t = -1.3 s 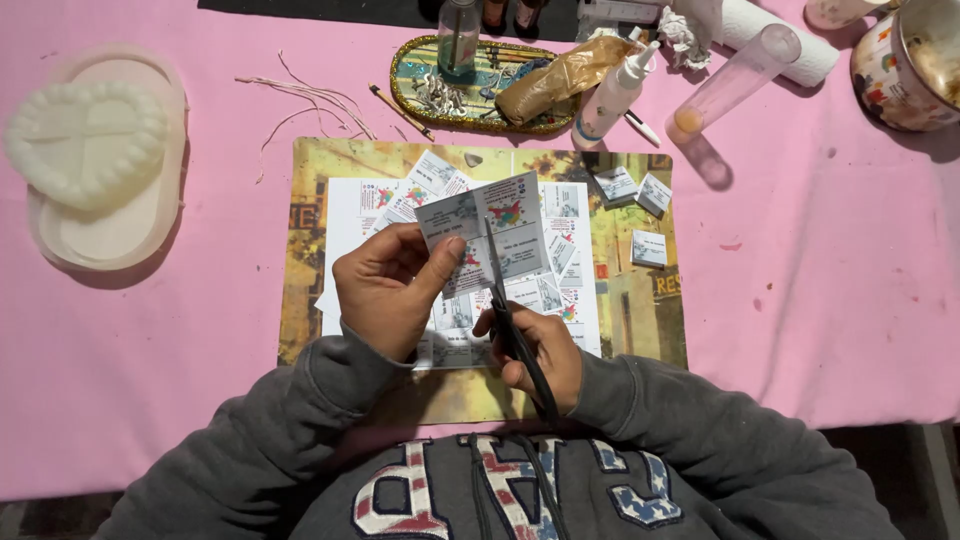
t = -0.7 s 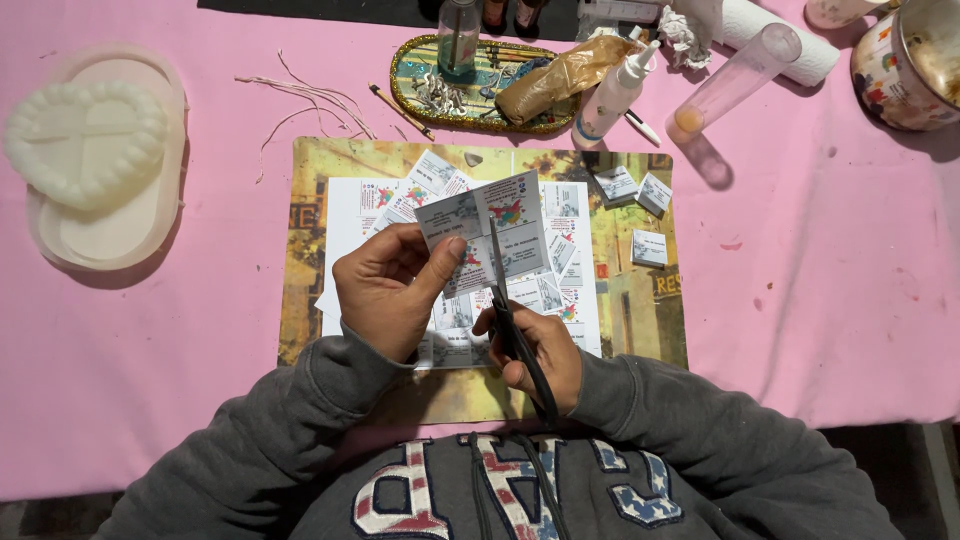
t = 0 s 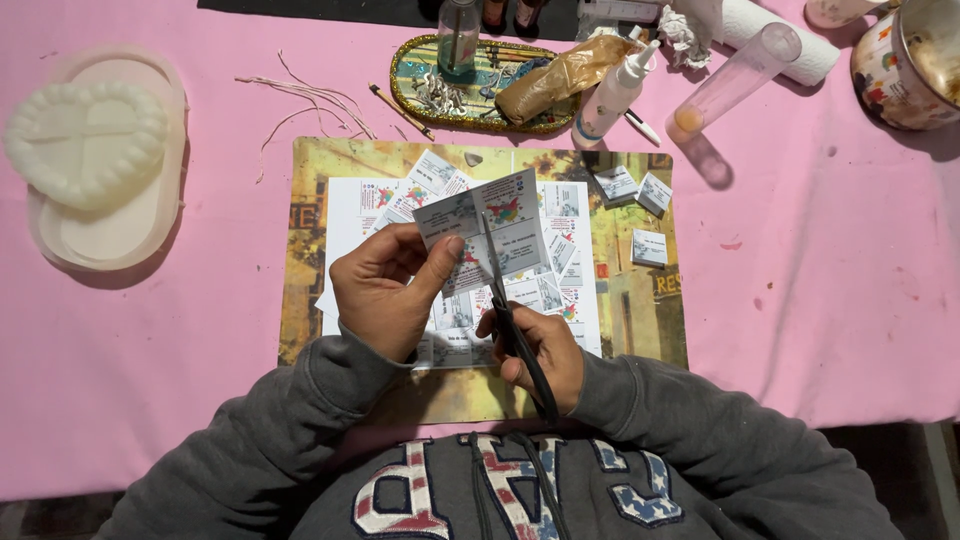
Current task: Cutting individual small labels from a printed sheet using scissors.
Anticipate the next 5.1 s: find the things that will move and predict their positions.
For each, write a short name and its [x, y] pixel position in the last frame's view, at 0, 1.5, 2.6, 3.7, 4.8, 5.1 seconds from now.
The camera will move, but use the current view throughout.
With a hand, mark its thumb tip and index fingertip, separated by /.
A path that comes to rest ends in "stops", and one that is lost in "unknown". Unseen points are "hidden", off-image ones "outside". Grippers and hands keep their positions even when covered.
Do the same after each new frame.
printed paper label: [453, 241] [447, 243] [447, 244] [464, 255] [473, 261] [476, 263]
printed paper label with blank white back: [513, 222] [508, 218] [506, 217] [522, 231] [524, 232] [510, 265]
left hand: [453, 250]/[449, 233] [448, 246]/[445, 234] [449, 245]/[447, 231] [462, 254]/[462, 248] [470, 262]/[472, 256] [472, 262]/[471, 258]
right hand: [511, 374]/[485, 337] [495, 367]/[490, 338] [490, 362]/[499, 350] [490, 358]/[497, 347] [494, 355]/[498, 348] [497, 350]/[499, 349]

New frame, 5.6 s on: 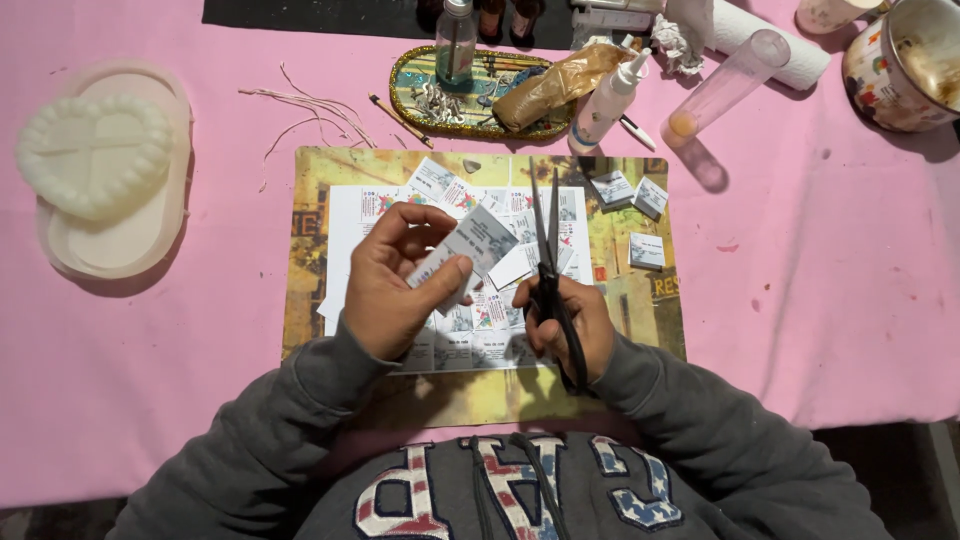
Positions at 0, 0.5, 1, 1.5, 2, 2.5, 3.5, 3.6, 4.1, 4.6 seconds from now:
black-handled scissors: [549, 282] [527, 300] [520, 300] [526, 299] [522, 300] [522, 298] [521, 293] [521, 293] [521, 296] [571, 274]
printed paper label: [463, 255] [455, 258] [452, 255] [454, 254] [453, 257] [453, 256] [451, 255] [451, 255] [453, 255] [466, 278]
left hand: [463, 263]/[450, 225] [459, 259]/[460, 234] [459, 256]/[458, 230] [458, 257]/[457, 229] [460, 258]/[458, 232] [459, 259]/[461, 231] [460, 256]/[459, 230] [460, 257]/[458, 232] [460, 257]/[458, 229] [474, 280]/[468, 227]
right hand: [550, 330]/[522, 301] [540, 352]/[504, 322] [529, 352]/[500, 324] [535, 349]/[501, 322] [529, 349]/[497, 322] [524, 348]/[499, 322] [514, 343]/[506, 329] [512, 342]/[508, 328] [507, 344]/[509, 337] [520, 308]/[533, 270]

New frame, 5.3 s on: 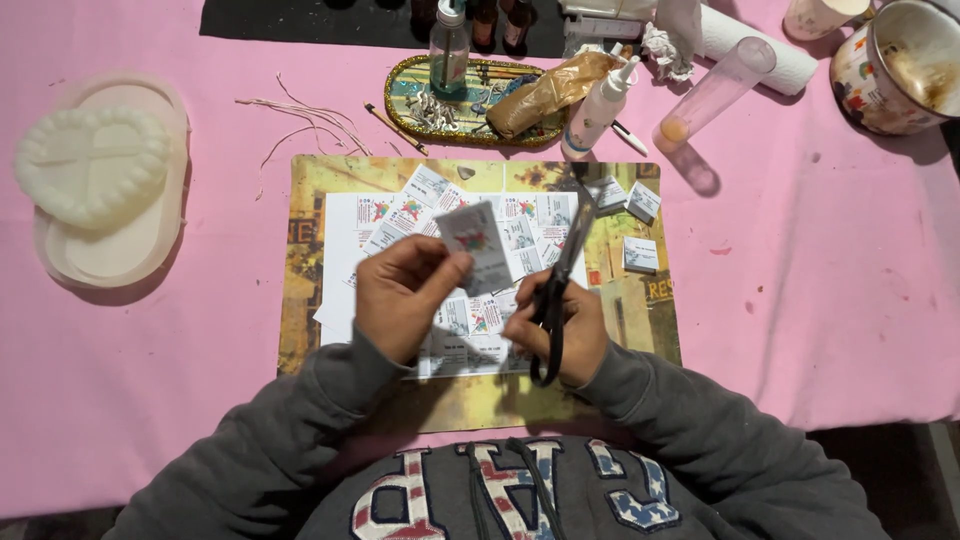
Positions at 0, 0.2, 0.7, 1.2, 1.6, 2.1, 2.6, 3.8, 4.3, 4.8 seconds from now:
black-handled scissors: [557, 285] [520, 300] [508, 305] [508, 304] [508, 304] [508, 304] [508, 304] [509, 303] [511, 303] [516, 307]
printed paper label: [475, 251] [458, 238] [456, 236] [461, 239] [463, 239] [463, 240] [460, 238] [457, 240] [463, 245] [473, 251]
left hand: [461, 265]/[466, 260] [447, 250]/[443, 250] [446, 248]/[443, 242] [450, 251]/[450, 244] [451, 252]/[449, 245] [452, 253]/[450, 244] [450, 250]/[448, 246] [446, 253]/[442, 252] [451, 257]/[448, 258] [458, 260]/[454, 264]
right hand: [509, 329]/[520, 300] [532, 351]/[495, 311] [516, 360]/[491, 325] [514, 356]/[489, 327] [516, 352]/[489, 328] [512, 353]/[490, 328] [511, 356]/[492, 328] [494, 353]/[499, 336] [496, 353]/[503, 335] [502, 349]/[503, 337]

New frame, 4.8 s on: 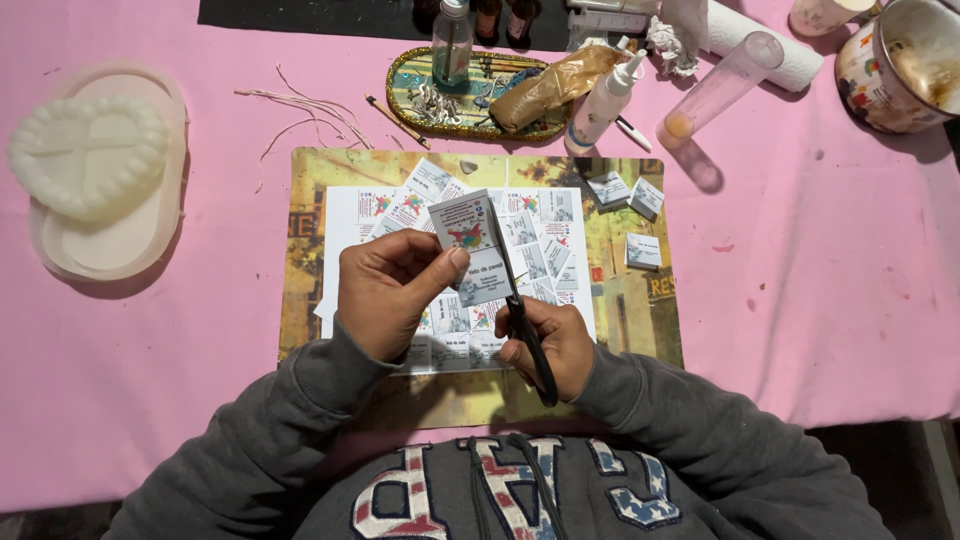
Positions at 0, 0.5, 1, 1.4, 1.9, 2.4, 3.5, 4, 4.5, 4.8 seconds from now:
black-handled scissors: [516, 305] [519, 309] [522, 311] [546, 281] [521, 300] stops
printed paper label: [473, 249] [477, 253] [483, 260] [463, 258] [451, 255] stops
left hand: [458, 258]/[454, 261] [463, 263]/[462, 262] [468, 269]/[466, 272] [452, 260]/[442, 228] [447, 253]/[450, 235] stops
right hand: [502, 347]/[503, 335] [499, 344]/[504, 334] [500, 349]/[504, 344] [546, 330]/[515, 307] [535, 355]/[501, 324] [525, 354]/[494, 324] [523, 351]/[493, 325] [516, 350]/[496, 328] [514, 349]/[501, 331] [507, 348]/[502, 334]

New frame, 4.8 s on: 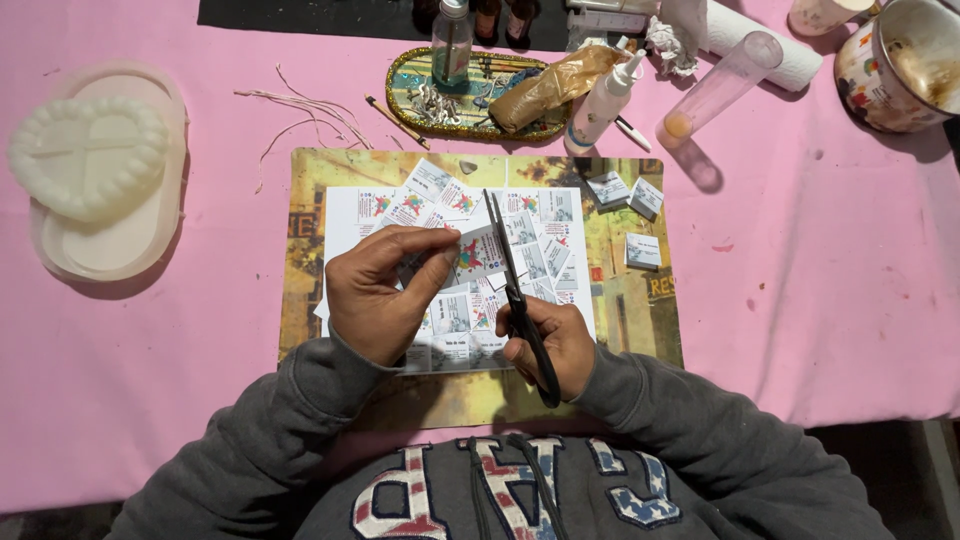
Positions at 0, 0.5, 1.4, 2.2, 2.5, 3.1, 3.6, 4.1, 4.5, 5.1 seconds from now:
black-handled scissors: [516, 295] [517, 294] [499, 318] stops
printed paper label: [454, 256] [454, 257] [495, 252] [508, 258] [501, 259] [503, 268] [501, 273] [501, 278] [502, 282] [506, 295]
left hand: [449, 256]/[453, 238] [450, 257]/[452, 237] [487, 241]/[490, 228] [502, 286]/[508, 239] [497, 276]/[495, 239] [499, 288]/[504, 251] [498, 287]/[500, 257] [497, 287]/[502, 271] [497, 290]/[501, 274] [497, 292]/[501, 282]
right hand: [508, 348]/[502, 334] [502, 339]/[502, 335] [532, 275]/[536, 227] [538, 224]/[529, 218] [510, 282]/[508, 251] [518, 294]/[527, 250] [517, 280]/[520, 261] [518, 282]/[522, 267] [517, 284]/[521, 271] [520, 289]/[519, 285]

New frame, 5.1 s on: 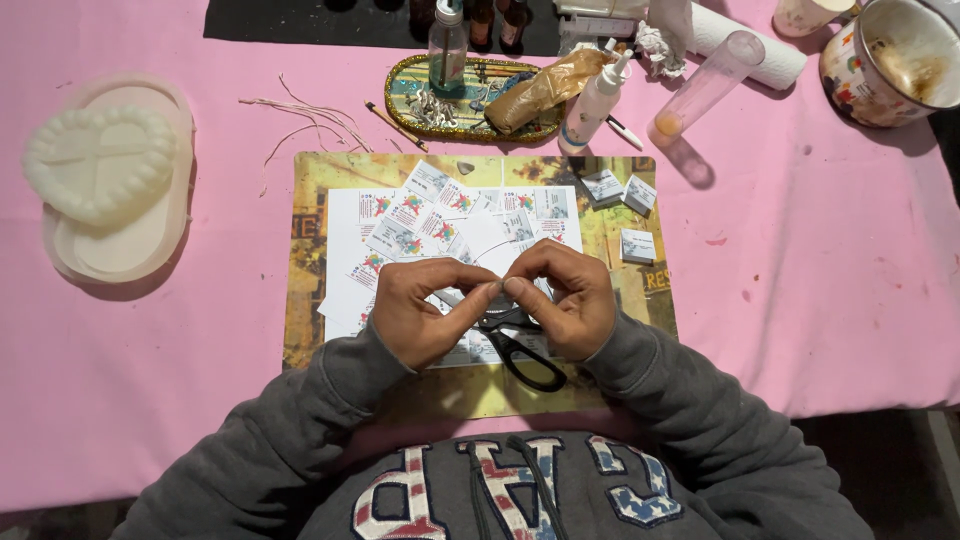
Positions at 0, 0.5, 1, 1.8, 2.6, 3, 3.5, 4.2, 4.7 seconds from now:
printed paper label: [499, 294] [498, 306] [513, 285] [468, 272] [684, 238] [686, 239] [674, 230] [649, 235] [644, 236]
folded gray paper label: [638, 246] [638, 246] [638, 246] [638, 246] [638, 246] [638, 246] [638, 246] [605, 239] [607, 238]
left hand: [490, 292]/[494, 282] [483, 297]/[478, 295] [449, 282]/[453, 283] [447, 258]/[444, 267] [479, 248]/[472, 252] [489, 261]/[480, 261] [489, 264]/[482, 266] [492, 268]/[483, 268] [539, 446]/[534, 428]
right hand: [514, 288]/[513, 284] [506, 290]/[510, 288] [530, 270]/[530, 272] [554, 246]/[552, 250] [693, 220]/[705, 228] [678, 232]/[711, 222] [671, 228]/[682, 235] [644, 238]/[657, 221] [664, 175]/[689, 175]

